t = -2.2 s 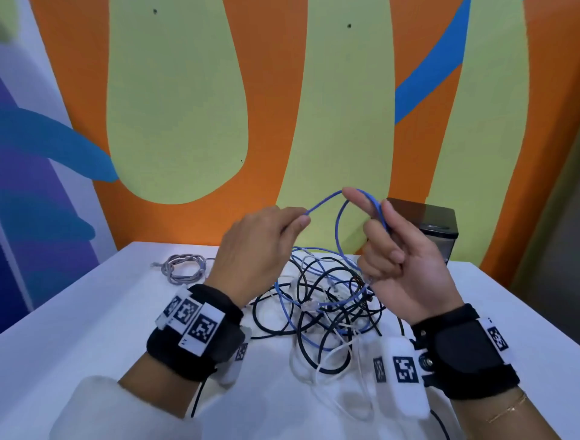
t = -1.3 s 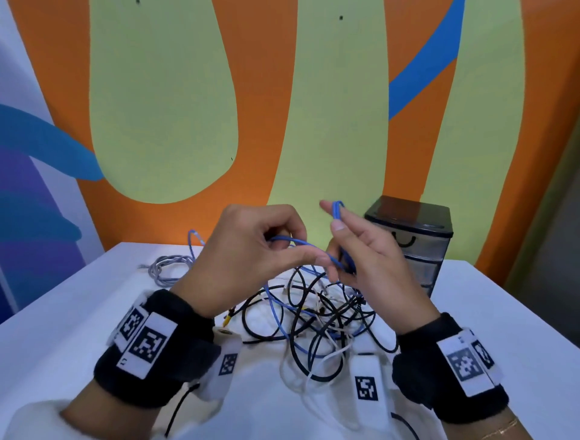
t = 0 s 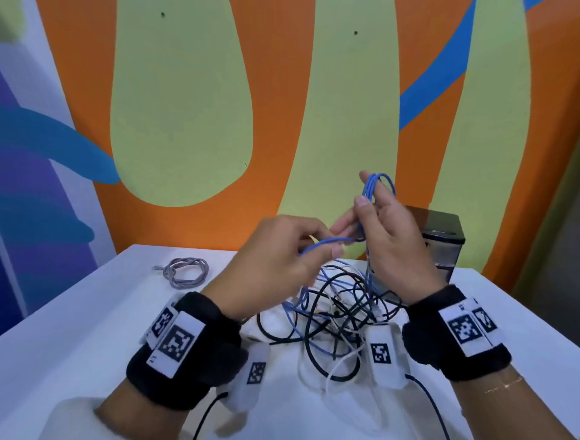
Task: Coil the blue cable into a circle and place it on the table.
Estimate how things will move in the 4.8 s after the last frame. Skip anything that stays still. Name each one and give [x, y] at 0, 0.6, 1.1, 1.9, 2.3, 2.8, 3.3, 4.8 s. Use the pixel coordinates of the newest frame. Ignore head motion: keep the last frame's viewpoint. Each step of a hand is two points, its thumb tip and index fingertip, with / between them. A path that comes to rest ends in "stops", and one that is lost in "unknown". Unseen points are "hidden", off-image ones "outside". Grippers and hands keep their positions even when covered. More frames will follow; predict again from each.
blue ethernet cable: [370, 192] [338, 210] [364, 214] [327, 234] [320, 229] [326, 240] [326, 242] [325, 251]
left hand: [337, 245]/[333, 256] [298, 206]/[284, 226] [339, 267]/[338, 271] [271, 214]/[275, 209] [302, 233]/[307, 234] [324, 252]/[317, 227] [332, 267]/[329, 252] [336, 224]/[319, 234]
right hand: [359, 198]/[359, 169] [360, 213]/[346, 227] [357, 218]/[345, 199] [349, 225]/[356, 250] [359, 214]/[365, 236] [353, 220]/[345, 245] [342, 226]/[337, 253] [334, 233]/[335, 259]

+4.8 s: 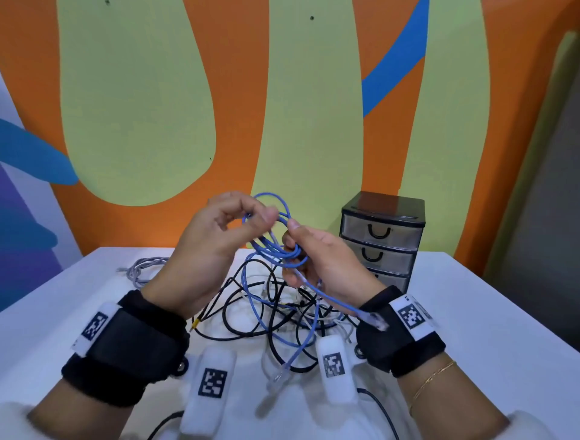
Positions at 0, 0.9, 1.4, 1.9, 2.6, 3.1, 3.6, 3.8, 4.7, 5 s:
blue ethernet cable: [276, 240] [274, 231] [305, 212] [352, 219] [290, 220] [266, 231] [254, 235] [255, 238] [283, 241] [281, 239]
left hand: [279, 212]/[267, 224] [260, 223]/[261, 228] [208, 198]/[207, 211] [246, 268]/[240, 279] [267, 214]/[278, 223] [245, 210]/[250, 220] [225, 194]/[233, 216] [227, 199]/[236, 218] [274, 242]/[280, 227] [275, 248]/[255, 222]
right hand: [288, 223]/[290, 249] [295, 218]/[290, 245] [334, 202]/[323, 216] [375, 190]/[346, 185] [280, 225]/[275, 235] [239, 248]/[262, 271] [265, 226]/[257, 248] [280, 219]/[275, 242] [305, 217]/[312, 237] [310, 209]/[311, 236]

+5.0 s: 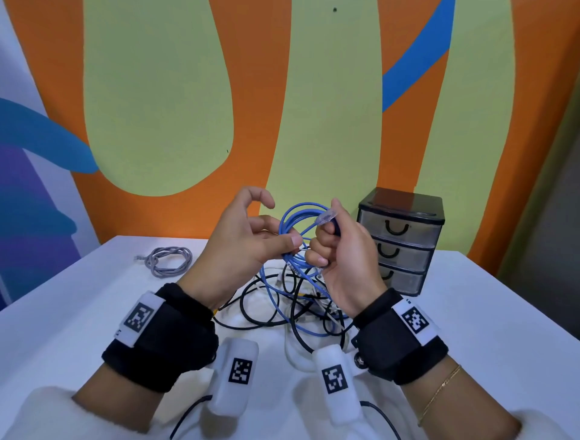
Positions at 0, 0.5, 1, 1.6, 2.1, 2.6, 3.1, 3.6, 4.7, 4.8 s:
blue ethernet cable: [302, 231] [295, 244] [289, 243] [286, 258] [241, 214] [217, 196] [204, 205] [261, 236] [291, 253] [292, 253]
left hand: [296, 240]/[276, 213] [287, 255]/[287, 262] [284, 202]/[292, 227] [286, 213]/[292, 241] [216, 183]/[209, 212] [178, 171]/[181, 206] [172, 175]/[174, 194] [246, 195]/[234, 224] [290, 210]/[281, 250] [289, 209]/[278, 250]
right hand: [331, 202]/[332, 230] [313, 211]/[330, 245] [310, 220]/[324, 239] [291, 211]/[293, 241] [308, 215]/[321, 209] [297, 220]/[291, 227] [306, 215]/[304, 217] [328, 209]/[326, 193] [290, 237]/[288, 256] [299, 235]/[310, 252]

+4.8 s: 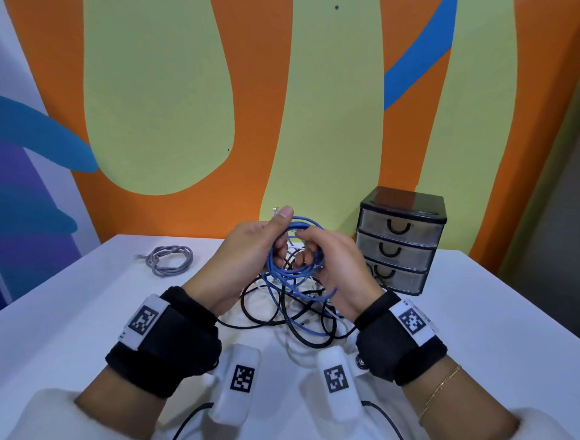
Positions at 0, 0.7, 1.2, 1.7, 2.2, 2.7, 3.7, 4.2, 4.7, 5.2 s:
blue ethernet cable: [295, 252] [298, 257] [301, 256] [290, 247] [285, 257] [274, 284] [298, 261] [316, 243] [324, 244] [303, 260]
left hand: [291, 208]/[280, 249] [288, 207]/[272, 249] [296, 213]/[278, 252] [272, 195]/[267, 234] [273, 191]/[276, 233] [240, 196]/[248, 201] [285, 209]/[288, 239] [305, 274]/[303, 257] [319, 278]/[305, 247] [262, 209]/[271, 197]
right hand: [301, 234]/[312, 251] [307, 232]/[303, 241] [356, 212]/[341, 214] [303, 213]/[293, 234] [302, 224]/[322, 244] [280, 248]/[307, 259] [309, 227]/[329, 245] [333, 218]/[346, 245] [354, 204]/[360, 247] [315, 224]/[326, 241]

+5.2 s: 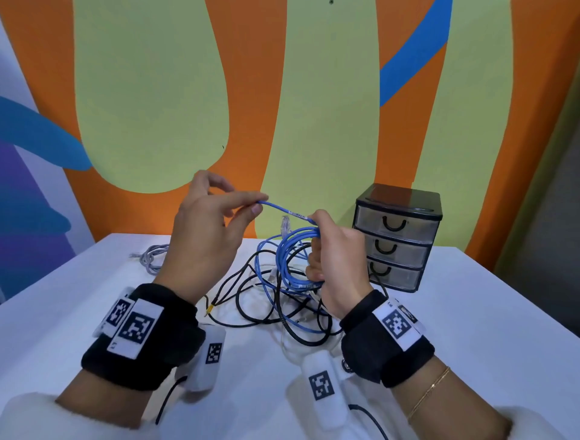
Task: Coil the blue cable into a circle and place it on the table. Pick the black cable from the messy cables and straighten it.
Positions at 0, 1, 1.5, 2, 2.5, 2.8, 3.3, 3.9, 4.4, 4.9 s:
blue ethernet cable: [297, 258] [312, 250] [308, 247] [291, 251] [293, 252] [301, 253] [296, 245] [188, 216] [98, 257] [95, 258]
black cable with yellow plugs: [258, 281] [258, 281] [258, 281] [258, 281] [258, 281] [258, 281] [258, 281] [258, 281] [257, 276] [273, 225]
left hand: [256, 206]/[265, 194] [304, 246]/[296, 239] [296, 248]/[300, 237] [279, 247]/[304, 224] [287, 240]/[282, 221] [299, 242]/[283, 231] [292, 243]/[283, 232] [183, 213]/[175, 209] [90, 251]/[79, 257] [147, 196]/[143, 200]
right hand: [310, 221]/[320, 238] [336, 203]/[340, 243] [327, 203]/[330, 239] [303, 214]/[297, 232] [301, 225]/[291, 231] [307, 216]/[293, 220] [315, 216]/[302, 215] [275, 269]/[284, 263] [278, 281]/[287, 288] [286, 238]/[281, 244]

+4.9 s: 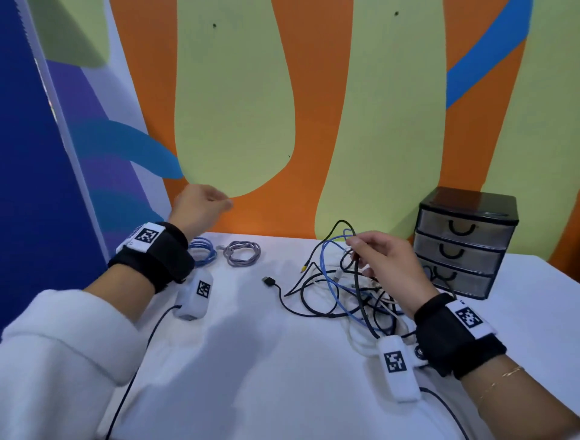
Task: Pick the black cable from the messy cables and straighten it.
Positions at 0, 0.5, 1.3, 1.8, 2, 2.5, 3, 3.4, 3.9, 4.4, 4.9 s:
black cable with yellow plugs: [343, 227] [371, 218] [309, 235] [381, 222] [395, 202] [347, 139] [379, 245] [406, 212] [361, 145] [401, 195] [386, 171]
left hand: [233, 200]/[229, 204] [353, 207]/[351, 223] [274, 194]/[276, 210] [368, 224]/[366, 219] [383, 207]/[378, 219] [266, 70]/[283, 93] [357, 153]/[361, 143] [394, 206]/[381, 214] [326, 116]/[321, 126] [392, 173]/[383, 176] [342, 164]/[334, 174]
right hand: [353, 239]/[347, 244] [358, 231]/[361, 248] [369, 268]/[371, 268] [379, 225]/[377, 222] [391, 216]/[388, 218] [411, 223]/[401, 233] [389, 225]/[401, 232] [396, 222]/[397, 226] [410, 222]/[405, 223] [416, 182]/[393, 208] [432, 191]/[409, 191]

